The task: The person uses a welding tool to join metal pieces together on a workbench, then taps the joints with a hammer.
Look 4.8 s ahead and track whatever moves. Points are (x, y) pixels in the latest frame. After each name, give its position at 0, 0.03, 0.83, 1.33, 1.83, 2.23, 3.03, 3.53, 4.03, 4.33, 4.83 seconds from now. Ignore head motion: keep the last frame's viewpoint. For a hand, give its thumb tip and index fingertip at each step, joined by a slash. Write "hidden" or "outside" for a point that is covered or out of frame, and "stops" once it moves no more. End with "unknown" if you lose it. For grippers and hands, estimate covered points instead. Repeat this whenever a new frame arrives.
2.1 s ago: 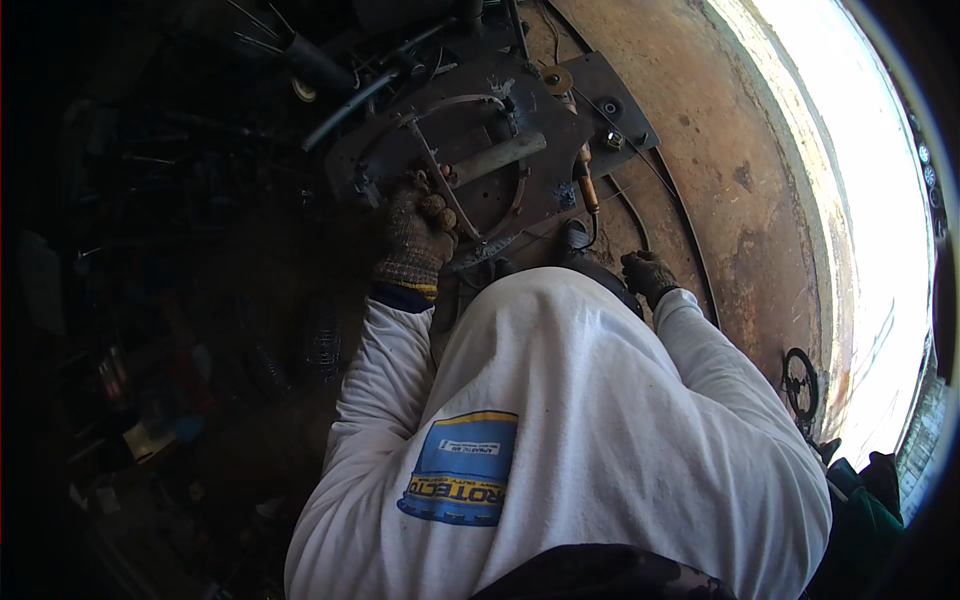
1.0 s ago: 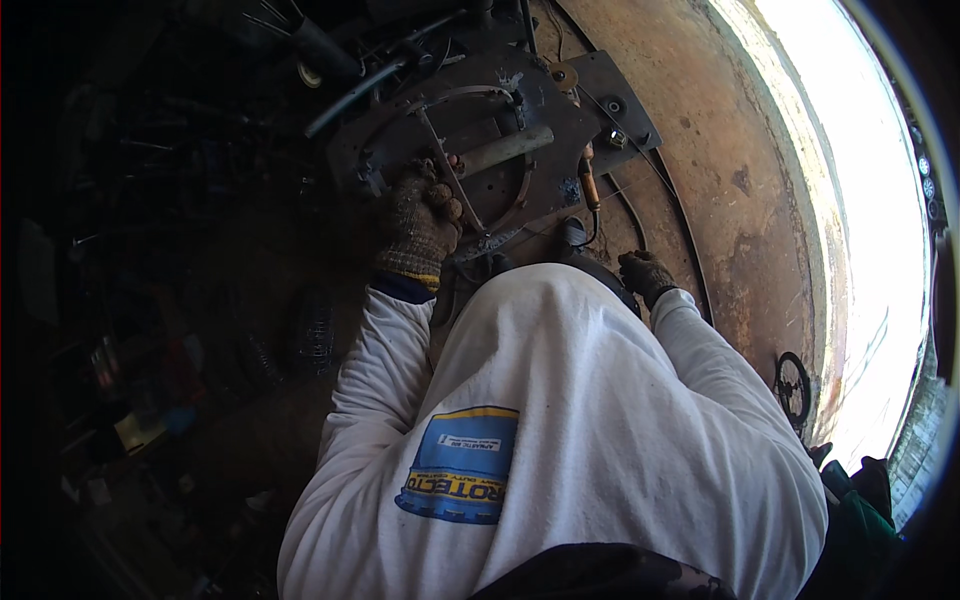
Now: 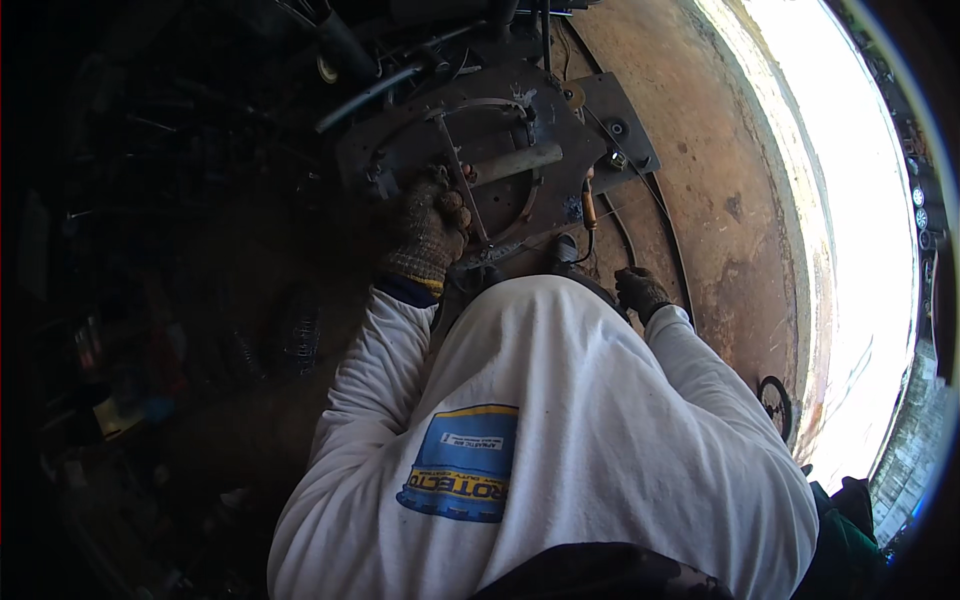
black welding electrode holder: hidden hidden hidden hidden hidden hidden outside outside (769, 44) (762, 159) (716, 204)
left hand: (436, 167)/(447, 163) (436, 166)/(448, 164) (434, 168)/(442, 167) (436, 175)/(445, 173) (418, 179)/(433, 174) (407, 190)/(441, 186) (417, 195)/(426, 193) (425, 187)/(440, 178) (429, 178)/(443, 173) (435, 174)/(444, 175) (413, 166)/(458, 169)
right hand: (619, 270)/(619, 275) (619, 269)/(619, 274) (619, 255)/(623, 255) (617, 249)/(615, 255) (614, 245)/(614, 253) (604, 208)/(601, 214) outside outside (709, 64)/(712, 44) (715, 184)/(713, 153) (685, 240)/(682, 210)

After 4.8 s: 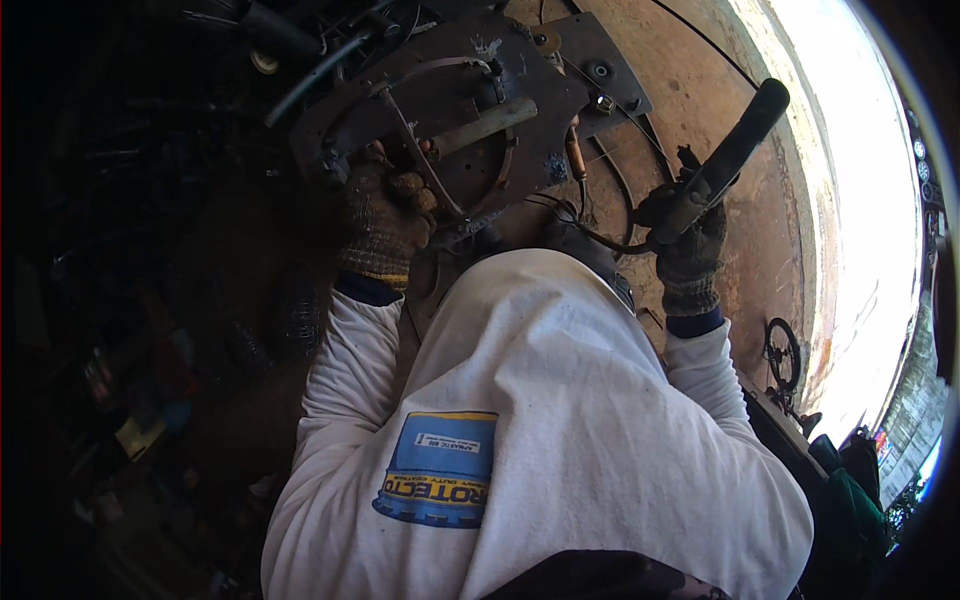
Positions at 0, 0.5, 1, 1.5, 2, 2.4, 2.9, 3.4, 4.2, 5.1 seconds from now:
black welding electrode holder: (720, 162) (706, 173) (718, 184) (701, 192) (689, 194) (677, 193) (641, 188) (593, 180) (575, 175) (573, 174)
left hand: (370, 147)/(421, 142) (347, 148)/(393, 146) (342, 149)/(386, 145) (355, 146)/(399, 145) (370, 144)/(411, 143) (380, 145)/(413, 144) (383, 147)/(407, 144) (379, 154)/(416, 144) (379, 154)/(419, 144) (369, 155)/(401, 146)
right hand: (685, 204)/(681, 167) (674, 211)/(675, 189) (688, 223)/(686, 204) (668, 232)/(665, 212) (658, 242)/(657, 212) (647, 243)/(649, 204) (619, 241)/(624, 204) (584, 242)/(595, 187) (578, 231)/(583, 179) (581, 234)/(588, 181)

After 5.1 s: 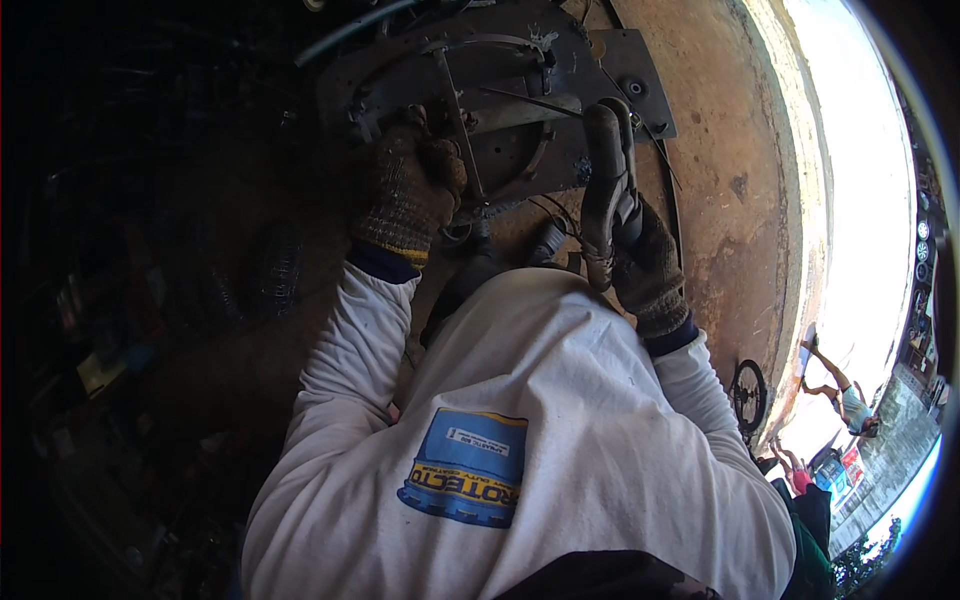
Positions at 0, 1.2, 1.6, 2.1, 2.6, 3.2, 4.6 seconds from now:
black welding electrode holder: (607, 180) (599, 174) (593, 175) (590, 173) (588, 171) (589, 170) (575, 168)
right hand: (604, 241)/(618, 190) (595, 233)/(606, 188) (591, 239)/(601, 185) (591, 239)/(601, 186) (588, 240)/(598, 188) (587, 241)/(602, 184) (579, 237)/(592, 177)

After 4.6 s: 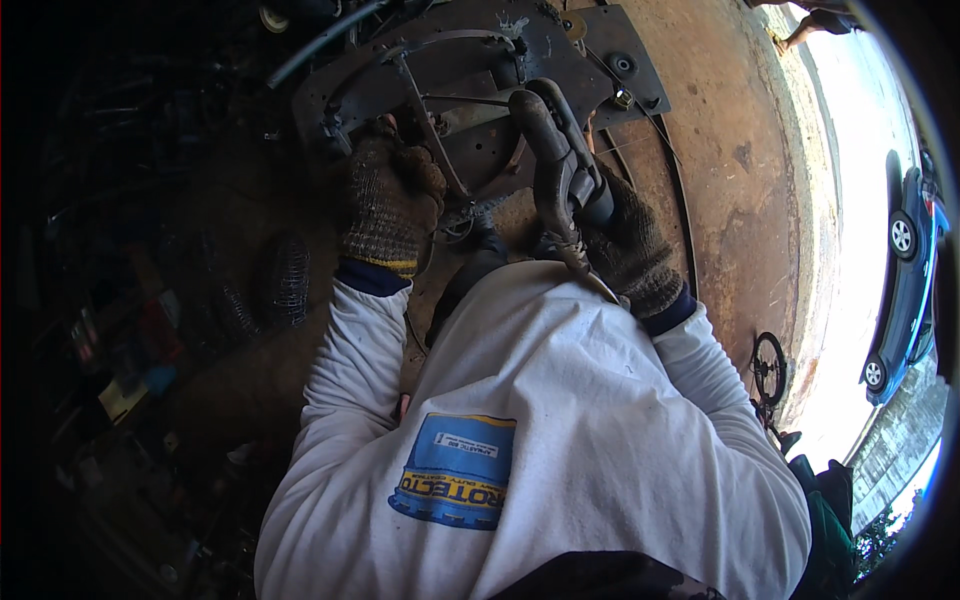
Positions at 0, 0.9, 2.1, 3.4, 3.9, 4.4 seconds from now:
black welding electrode holder: (558, 157) (558, 157) (558, 154) (630, 50) (604, 38) (598, 35)
right hand: (568, 228)/(578, 164) (568, 228)/(578, 171) (570, 225)/(575, 173) (636, 114)/(648, 84) (627, 83)/(638, 63) (621, 83)/(632, 62)

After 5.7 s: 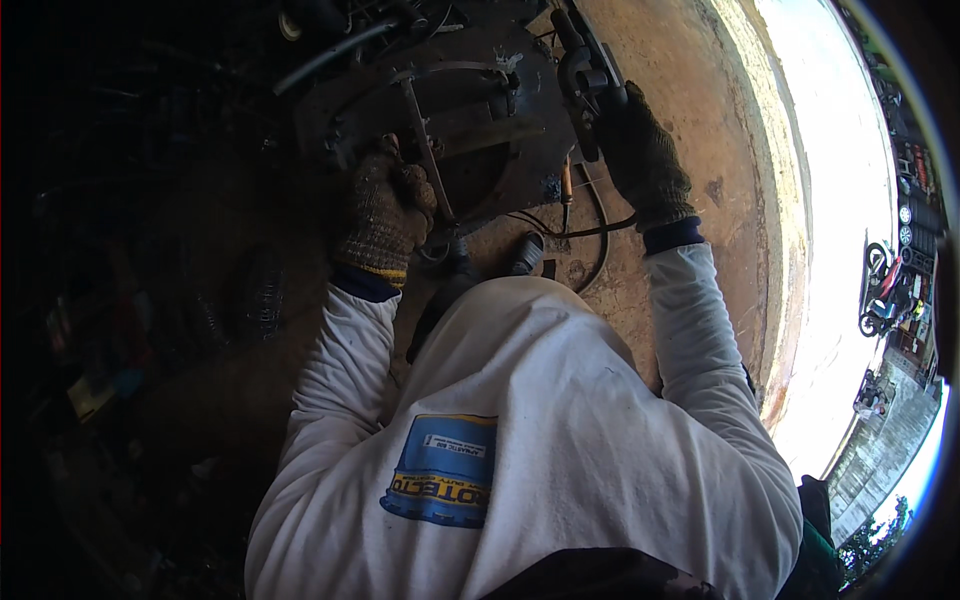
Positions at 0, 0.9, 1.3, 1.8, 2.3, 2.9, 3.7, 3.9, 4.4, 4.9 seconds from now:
black welding electrode holder: (585, 75) (655, 63) (626, 192) (579, 176) (561, 176) (554, 176) (553, 174) (551, 175) (553, 170) (578, 160)
left hand: (382, 141)/(406, 151) (420, 88)/(432, 96) (377, 137)/(397, 134) (381, 139)/(403, 129) (381, 142)/(404, 128) (377, 143)/(399, 135) (378, 138)/(401, 136) (378, 139)/(401, 147) (372, 140)/(397, 133) (398, 119)/(417, 116)
right hand: (603, 121)/(615, 94) (653, 100)/(653, 86) (612, 217)/(617, 191) (568, 224)/(580, 179) (556, 226)/(568, 176) (552, 228)/(565, 174) (548, 232)/(563, 174) (547, 233)/(562, 176) (559, 221)/(556, 183) (569, 206)/(581, 161)

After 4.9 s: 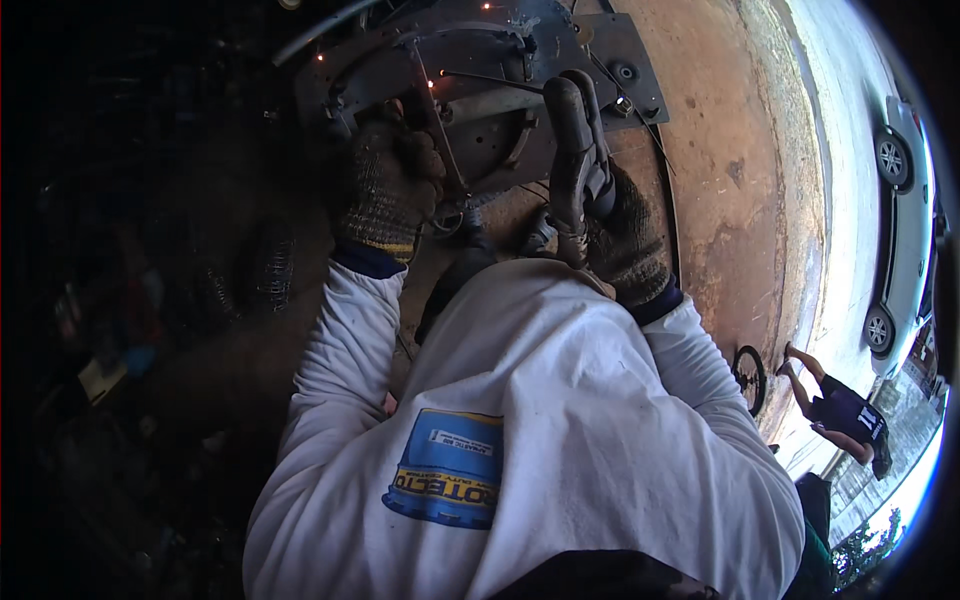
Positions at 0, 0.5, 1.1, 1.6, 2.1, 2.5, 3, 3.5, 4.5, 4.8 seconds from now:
black welding electrode holder: (578, 150) (570, 159) (572, 165) (573, 164) (571, 167) (615, 163) (593, 68) (556, 54) stops
left hand: (379, 109)/(398, 106) (372, 116)/(388, 124) (371, 116)/(388, 129) (373, 123)/(383, 127) (373, 124)/(383, 123) (363, 138)/(371, 120) (392, 140)/(372, 122) (404, 135)/(390, 98) (399, 126)/(395, 114) (391, 131)/(389, 116)
right hand: (566, 203)/(582, 150) (556, 223)/(571, 170) (559, 222)/(575, 164) (559, 224)/(574, 168) (558, 223)/(573, 170) (593, 200)/(592, 171) (551, 102)/(559, 75) (529, 86)/(535, 66) (527, 89)/(526, 75) (521, 90)/(518, 75)

